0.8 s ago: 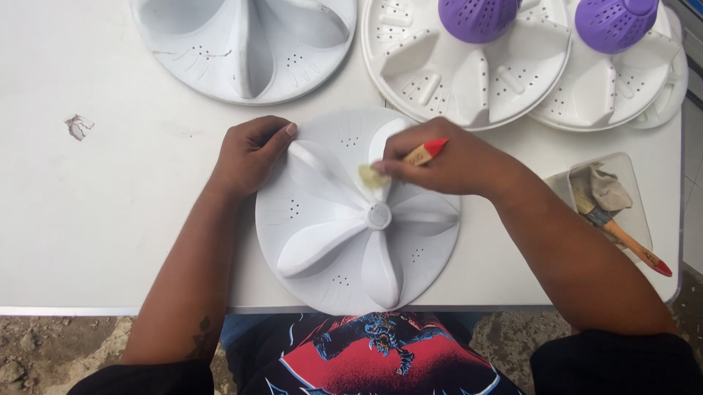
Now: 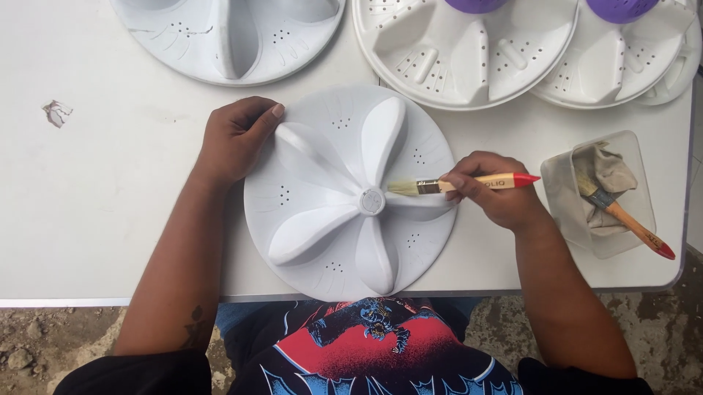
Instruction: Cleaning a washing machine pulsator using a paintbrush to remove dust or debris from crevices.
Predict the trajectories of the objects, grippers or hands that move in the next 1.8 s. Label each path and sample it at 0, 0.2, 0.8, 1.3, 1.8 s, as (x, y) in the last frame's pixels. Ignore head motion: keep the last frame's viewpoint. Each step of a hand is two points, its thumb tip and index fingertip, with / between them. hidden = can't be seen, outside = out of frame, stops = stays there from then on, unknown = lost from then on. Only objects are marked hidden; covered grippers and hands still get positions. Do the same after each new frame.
paintbrush with pale wooden handle and red tip: (461, 184) (467, 147) (455, 189) (493, 280) (447, 251)
right hand: (447, 175)/(449, 180) (453, 141)/(457, 142) (439, 172)/(442, 182) (482, 260)/(480, 271) (438, 237)/(439, 245)

